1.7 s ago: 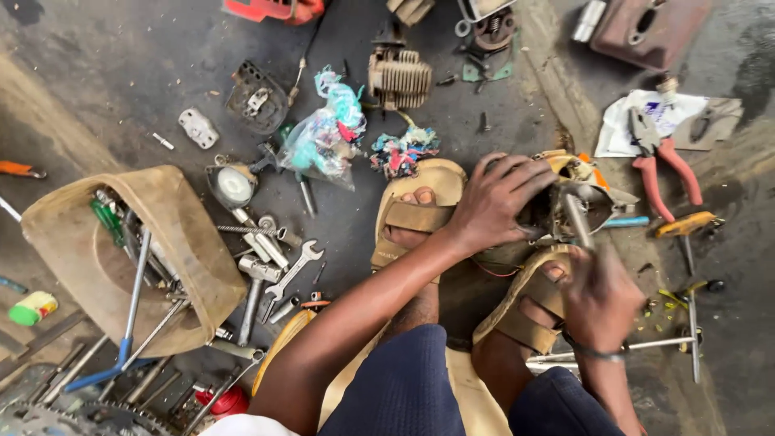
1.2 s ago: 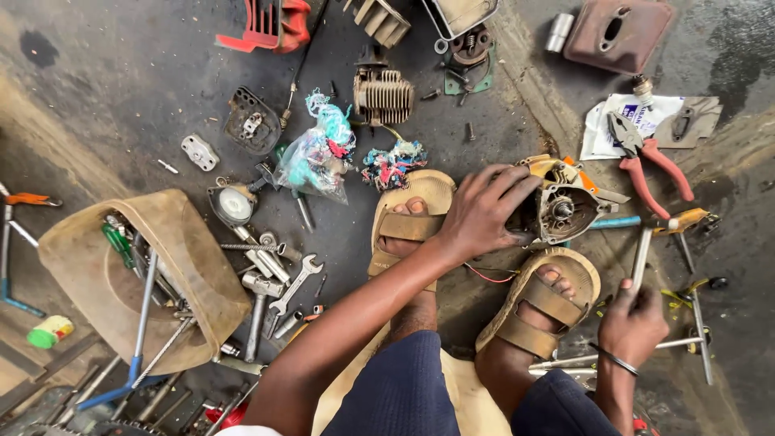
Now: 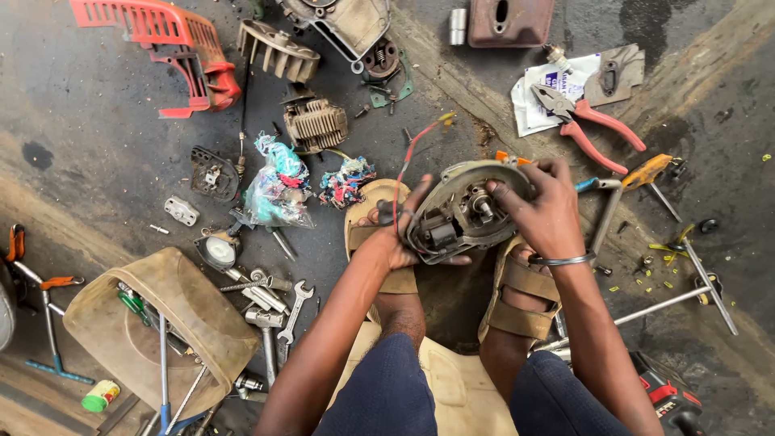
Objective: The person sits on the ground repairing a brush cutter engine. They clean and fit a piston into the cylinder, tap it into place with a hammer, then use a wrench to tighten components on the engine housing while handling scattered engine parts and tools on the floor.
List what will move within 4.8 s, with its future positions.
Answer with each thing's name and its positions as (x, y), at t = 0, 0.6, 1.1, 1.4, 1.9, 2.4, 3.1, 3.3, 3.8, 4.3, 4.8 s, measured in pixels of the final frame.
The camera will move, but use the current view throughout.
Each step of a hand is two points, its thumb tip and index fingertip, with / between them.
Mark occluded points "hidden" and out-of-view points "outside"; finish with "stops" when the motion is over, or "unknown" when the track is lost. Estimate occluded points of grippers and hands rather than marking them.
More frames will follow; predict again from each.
engine crankcase with ignition coil and wires: (466, 212) (450, 223) (462, 218) (458, 225) (464, 288) (467, 212) (473, 233) (459, 236) stops
left hand: (426, 178)/(472, 205) (383, 205)/(435, 221) (383, 227)/(405, 234) (394, 250)/(396, 254) (425, 304)/(413, 242) (454, 211)/(434, 176) (438, 232)/(416, 200) (369, 160)/(361, 148) (363, 100)/(368, 94) (378, 102)/(387, 86) (392, 92)/(399, 75)
right hand: (493, 189)/(521, 166) (467, 199)/(489, 184) (485, 197)/(508, 178) (490, 217)/(512, 210) (494, 302)/(506, 287) (490, 212)/(508, 194) (500, 217)/(517, 189) (520, 224)/(537, 200) (517, 242)/(532, 226) (532, 233)/(540, 221) (539, 234)/(542, 223)

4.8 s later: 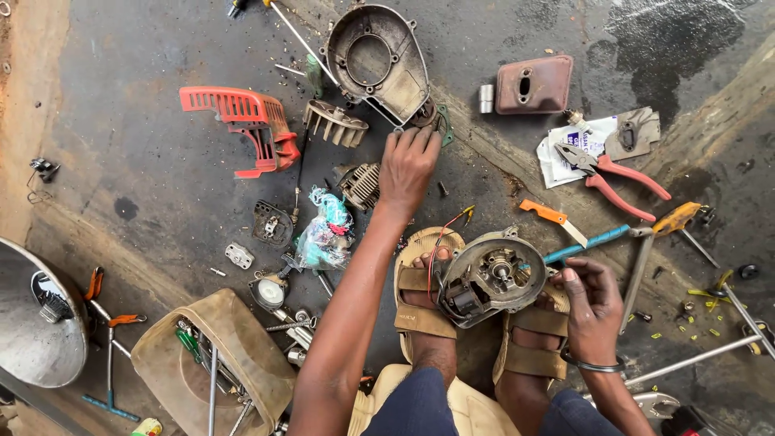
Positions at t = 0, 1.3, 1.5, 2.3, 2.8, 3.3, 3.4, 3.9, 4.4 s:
engine crankcase with ignition coil and wires: (493, 277) (493, 277) (493, 277) (491, 267) (492, 266) (498, 263) stops
L-shaped steel socket wrench: (637, 276) (637, 276) (637, 276) (637, 276) (637, 276) (643, 258) (646, 260) (547, 273) (547, 269)
small dark screws: hidden (428, 113) (421, 143) hidden hidden hidden hidden hidden hidden
left hand: (427, 148)/(433, 134) (422, 108)/(429, 95) (426, 124)/(431, 139) (485, 274)/(466, 226) (486, 269)/(459, 242) stops
right hand: (568, 274)/(571, 263) (592, 267)/(588, 263) (548, 278)/(551, 261) (551, 247)/(543, 240) (580, 257)/(582, 248) (629, 288)/(644, 291) (640, 292)/(642, 292) (576, 299)/(570, 280) (583, 298)/(568, 272)

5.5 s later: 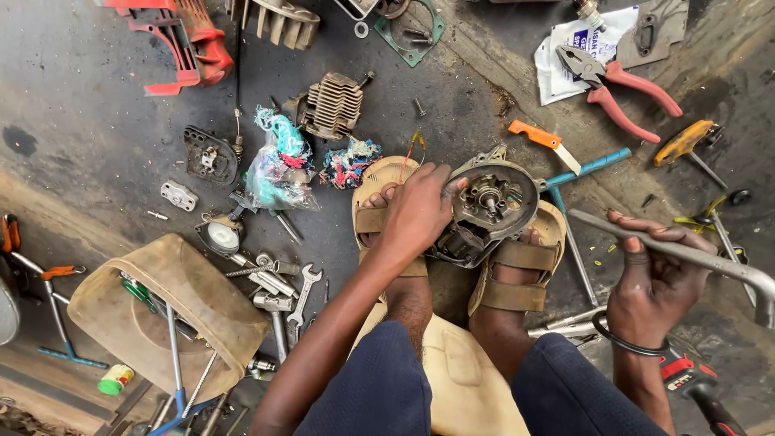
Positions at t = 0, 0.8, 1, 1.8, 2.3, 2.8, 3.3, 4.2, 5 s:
engine crankcase with ignition coil and wires: (484, 211) (503, 257) (510, 298) (519, 324) (514, 332) (472, 212) (465, 207) (473, 202) (481, 197)
L-shaped steel socket wrench: (684, 252) (679, 239) (680, 222) (598, 276) (597, 300) (519, 166) (614, 193) (552, 192) (534, 192)
left hand: (460, 183)/(448, 179) (436, 277)/(451, 257) (452, 299)/(458, 286) (455, 312)/(473, 299) (455, 302)/(466, 295) (436, 233)/(435, 219) (428, 187)/(425, 197) (425, 187)/(427, 196) (424, 182)/(425, 193)
right hand: (629, 232)/(660, 238) (628, 232)/(648, 233) (633, 228)/(648, 222) (586, 323)/(554, 263) (565, 328)/(564, 273) (503, 192)/(498, 179) (596, 203)/(591, 182) (548, 226)/(554, 195) (542, 188)/(535, 178)

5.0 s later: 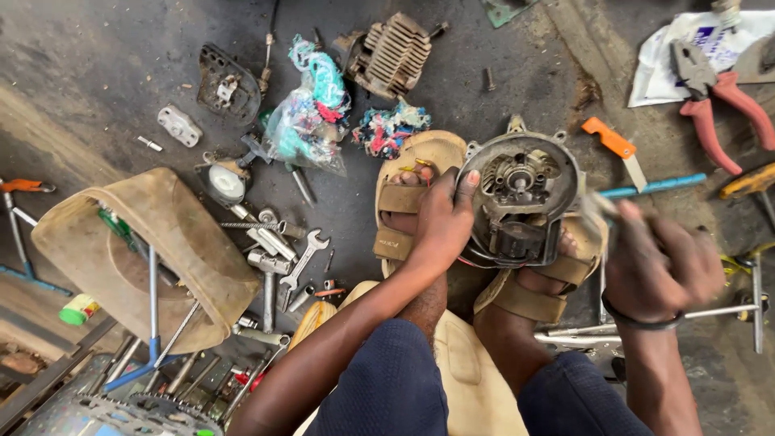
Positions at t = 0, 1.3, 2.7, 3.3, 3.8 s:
engine crankcase with ignition coil and wires: (518, 196) (514, 212) (519, 213) (509, 215) (509, 215)
L-shaped steel socket wrench: (605, 211) (661, 236) stops
small dark screws: hidden hidden hidden (558, 189) (566, 172)
left hand: (473, 171)/(467, 183) (489, 190)/(462, 189) (525, 197)/(532, 182) (556, 190)/(561, 178) (562, 158)/(560, 153)
right hand: (613, 207)/(613, 197) (577, 189)/(571, 163) (602, 179)/(599, 153) (606, 191)/(614, 164) (573, 190)/(591, 171)

